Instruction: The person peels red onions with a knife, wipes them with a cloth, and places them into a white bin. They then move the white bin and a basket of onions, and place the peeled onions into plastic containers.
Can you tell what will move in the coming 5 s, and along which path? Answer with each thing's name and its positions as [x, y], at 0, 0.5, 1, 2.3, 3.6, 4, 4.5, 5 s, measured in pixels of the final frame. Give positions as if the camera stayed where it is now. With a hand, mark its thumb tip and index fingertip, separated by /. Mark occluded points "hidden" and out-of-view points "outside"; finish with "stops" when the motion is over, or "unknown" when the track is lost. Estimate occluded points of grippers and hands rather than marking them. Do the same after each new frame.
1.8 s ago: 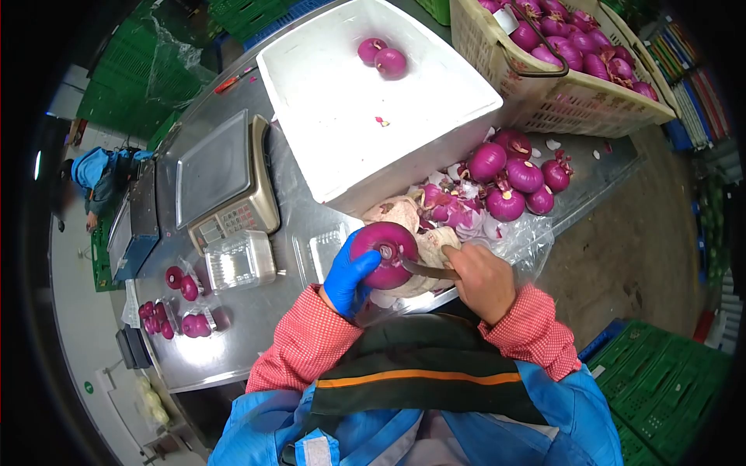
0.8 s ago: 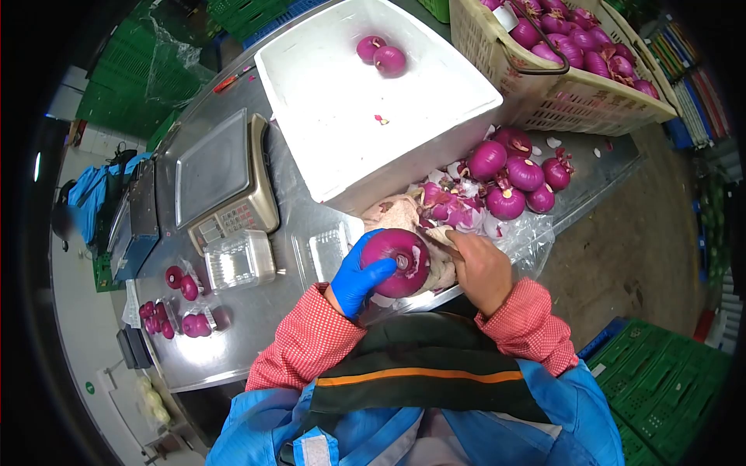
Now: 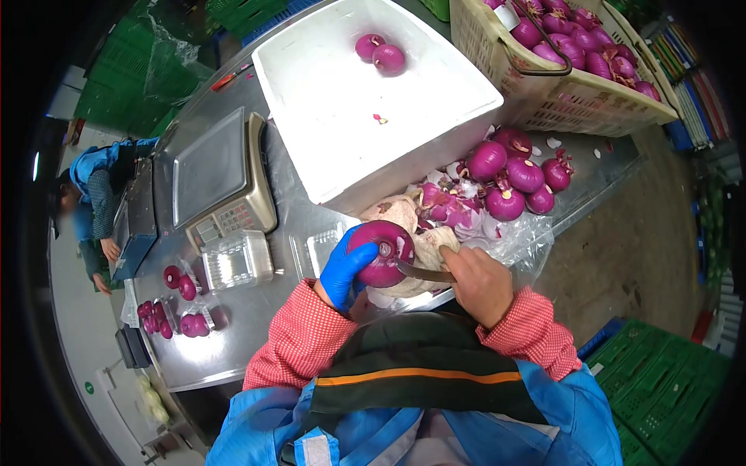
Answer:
red onion: [380, 253] [380, 252] [386, 254] [384, 254] [383, 248] [378, 242] [380, 243] [370, 240]
curved knife: [437, 276] [440, 273] [444, 266] [438, 265] [440, 229] [434, 259] [423, 246] [430, 257]
right hand: [453, 270]/[445, 251] [457, 272]/[450, 252] [455, 264]/[450, 243] [450, 262]/[443, 242] [434, 254]/[428, 248] [446, 259]/[441, 240] [432, 253]/[429, 239] [441, 258]/[432, 237]

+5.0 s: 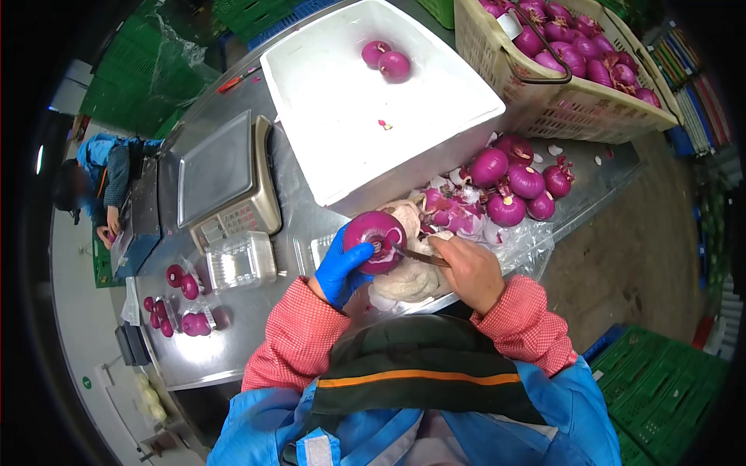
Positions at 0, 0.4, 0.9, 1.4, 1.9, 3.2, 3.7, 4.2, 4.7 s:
red onion: [374, 242] [376, 257] [381, 259] [368, 241] [388, 251] [378, 239] [380, 241] [377, 236] [383, 246]
curved knife: [432, 260] [428, 264] [445, 225] [427, 267] [447, 231] [438, 263] [437, 248] [439, 237] [429, 250]
left hand: [370, 246]/[375, 223] [368, 254]/[378, 235] [375, 257]/[374, 234] [368, 251]/[365, 218] [400, 270]/[370, 225] [373, 245]/[370, 216] [378, 250]/[369, 218] [373, 237]/[370, 212] [382, 247]/[376, 219]
right hand: [442, 261]/[434, 241] [446, 251]/[438, 233] [435, 248]/[428, 247] [440, 273]/[438, 248] [436, 252]/[427, 250] [456, 262]/[453, 239] [453, 253]/[451, 233] [446, 250]/[444, 230] [453, 243]/[446, 223]

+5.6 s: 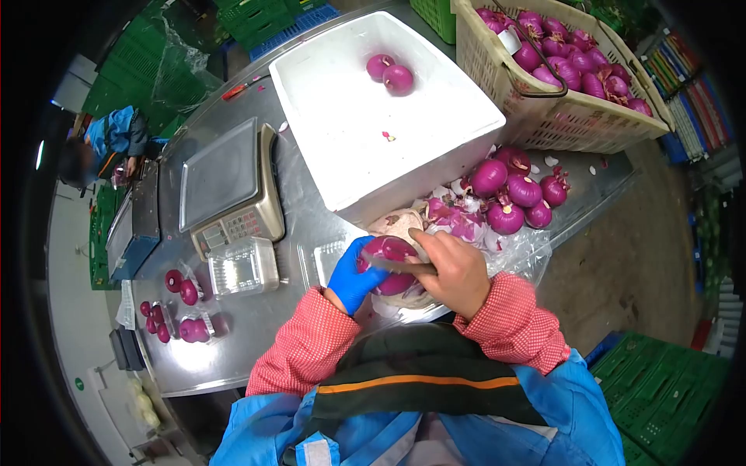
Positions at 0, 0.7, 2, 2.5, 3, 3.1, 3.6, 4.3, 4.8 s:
red onion: [388, 264] [357, 281] [331, 302] [387, 288] [440, 297] [429, 294] [419, 294] [432, 289] [423, 292]
curved knife: [408, 268] [362, 299] [374, 297] [433, 265] [458, 246] [461, 249] [467, 282] [481, 265] [468, 279]
left hand: [388, 266]/[380, 241] [358, 286]/[345, 256] [316, 313]/[326, 274] [384, 309]/[372, 261] [440, 318]/[422, 268] [429, 311]/[410, 268] [427, 311]/[392, 270] [434, 297]/[412, 264] [428, 299]/[407, 261]
right hand: [416, 262]/[416, 235] [378, 292]/[379, 271] [377, 310]/[379, 292] [438, 291]/[434, 280] [455, 262]/[457, 250] [466, 267]/[467, 252] [479, 283]/[472, 264] [471, 276]/[470, 257] [485, 275]/[479, 258]

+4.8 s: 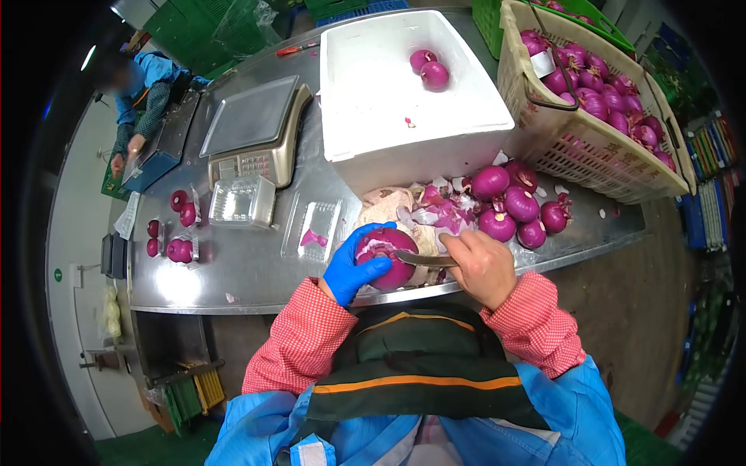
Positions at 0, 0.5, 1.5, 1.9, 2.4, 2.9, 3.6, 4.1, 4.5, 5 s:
red onion: [386, 257] [378, 249] [413, 271] [388, 243] [382, 242] [386, 250] [392, 257] [389, 260] [376, 259] [335, 257]
curved knife: [434, 260] [409, 235] [428, 216] [426, 225] [431, 239] [421, 216] [389, 259] [392, 272] [406, 218] [329, 270]
left hand: [386, 262]/[382, 226] [387, 249]/[374, 222] [416, 280]/[416, 236] [390, 242]/[383, 215] [386, 244]/[377, 214] [387, 253]/[382, 220] [420, 278]/[394, 216] [415, 278]/[388, 228] [385, 284]/[369, 228] [321, 256]/[331, 227]
right hand: [452, 263]/[449, 241] [425, 246]/[423, 245] [421, 233]/[423, 227] [426, 241]/[428, 219] [438, 248]/[441, 229] [418, 235]/[410, 234] [403, 258]/[409, 242] [412, 264]/[410, 247] [410, 235]/[419, 232] [347, 249]/[347, 237]

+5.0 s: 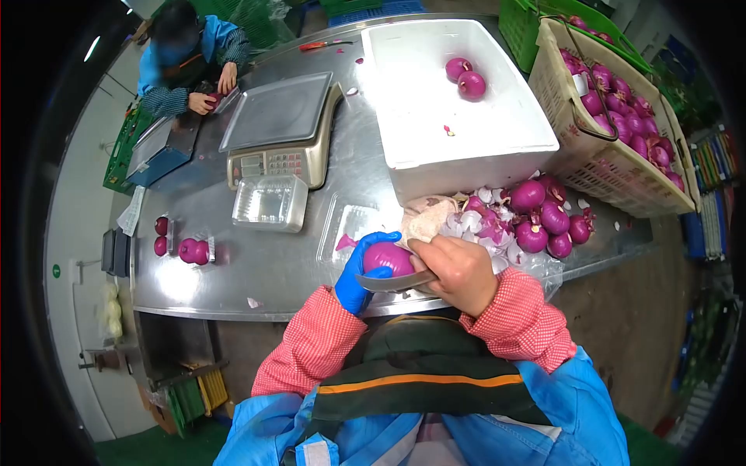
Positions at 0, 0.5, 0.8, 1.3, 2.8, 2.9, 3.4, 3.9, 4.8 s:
red onion: [388, 266] [362, 254] [359, 263] [347, 233] hidden hidden [359, 218] stops
red onion: [471, 85] [471, 85] [471, 85] [471, 85] [493, 158] [485, 179] [436, 209] [414, 220] [435, 235]
curved knife: [402, 282] [395, 261] [409, 229] [417, 251] [516, 175] [501, 186] [474, 217] [480, 217] [444, 234]
left hand: [389, 267]/[389, 236] [335, 231]/[382, 231] [345, 239]/[394, 251] [353, 238]/[341, 202] [498, 166]/[496, 130] [491, 194]/[487, 150] [450, 244]/[434, 172] [436, 249]/[408, 179] [451, 263]/[438, 201]
right hand: [420, 261]/[422, 250] [399, 258]/[396, 238] [404, 236]/[410, 233] [412, 263]/[421, 248] [533, 183]/[535, 162] [524, 193]/[524, 170] [494, 226]/[492, 206] [483, 227]/[487, 205] [477, 236]/[475, 218]

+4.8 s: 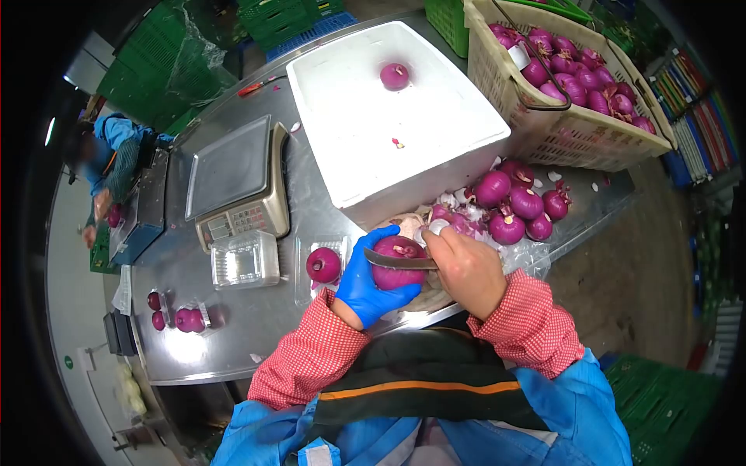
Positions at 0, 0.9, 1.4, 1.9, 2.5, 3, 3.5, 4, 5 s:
red onion: [397, 264] [364, 270] [407, 287] [392, 265] [392, 250] [407, 251] [423, 252] [388, 264] [320, 286]
curved knife: [406, 263] [424, 279] [410, 247] [454, 221] [447, 211] [379, 280] [450, 220] [400, 245] [383, 258]
stained beige cloth: [422, 287] [422, 287] [422, 287] [426, 264] [422, 272] [433, 240] [420, 297] [413, 278] [388, 268]
left hand: [420, 290]/[392, 230] [337, 260]/[359, 251] [424, 311]/[411, 264] [397, 271]/[387, 234] [380, 258]/[374, 224] [412, 282]/[401, 242] [420, 275]/[402, 222] [369, 255]/[391, 243] [335, 292]/[307, 269]
right hand: [440, 256]/[433, 238] [434, 290]/[438, 262] [411, 255]/[410, 233] [429, 240]/[425, 236] [426, 228]/[415, 229] [398, 272]/[402, 257] [435, 236]/[415, 237] [400, 246]/[412, 237] [376, 294]/[378, 287]

